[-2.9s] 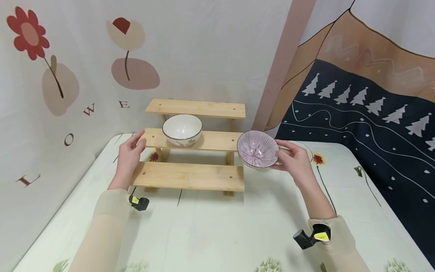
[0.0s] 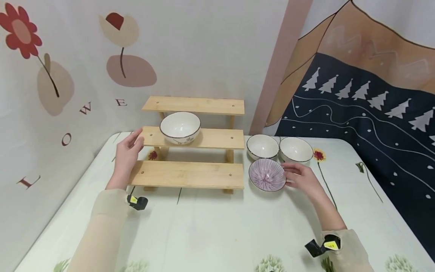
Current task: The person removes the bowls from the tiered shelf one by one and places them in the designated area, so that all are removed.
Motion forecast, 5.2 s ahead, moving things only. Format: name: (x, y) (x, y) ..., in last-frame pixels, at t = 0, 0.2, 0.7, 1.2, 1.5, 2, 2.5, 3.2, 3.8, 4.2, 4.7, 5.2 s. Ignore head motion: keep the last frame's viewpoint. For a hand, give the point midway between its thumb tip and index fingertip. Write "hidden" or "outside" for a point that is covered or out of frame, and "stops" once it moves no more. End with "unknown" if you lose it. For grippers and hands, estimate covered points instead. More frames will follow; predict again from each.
right hand: (277, 169) (278, 165) (275, 158) (271, 152) (267, 148) (252, 142) (228, 137) (205, 133) (196, 129) (193, 126) (192, 125) (189, 124)

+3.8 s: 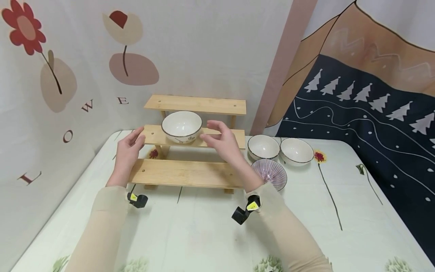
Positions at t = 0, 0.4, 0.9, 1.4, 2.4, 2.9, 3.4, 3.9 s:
white bowl with dark rim: (181, 127) (181, 127) (181, 127) (182, 127) (184, 128) (197, 132) (212, 135) (234, 139)
right hand: (198, 128) (195, 125) (194, 124) (191, 124) (195, 126) (208, 129) (223, 131) (245, 135)

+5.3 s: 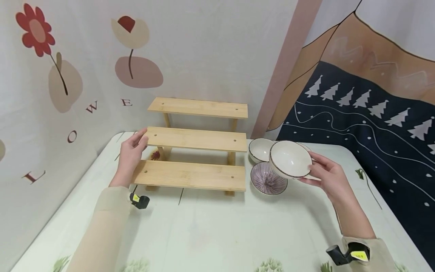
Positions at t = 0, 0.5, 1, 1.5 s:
white bowl with dark rim: (290, 160) (301, 166) (308, 175) hidden
right hand: (303, 159) (314, 165) (319, 174) unknown

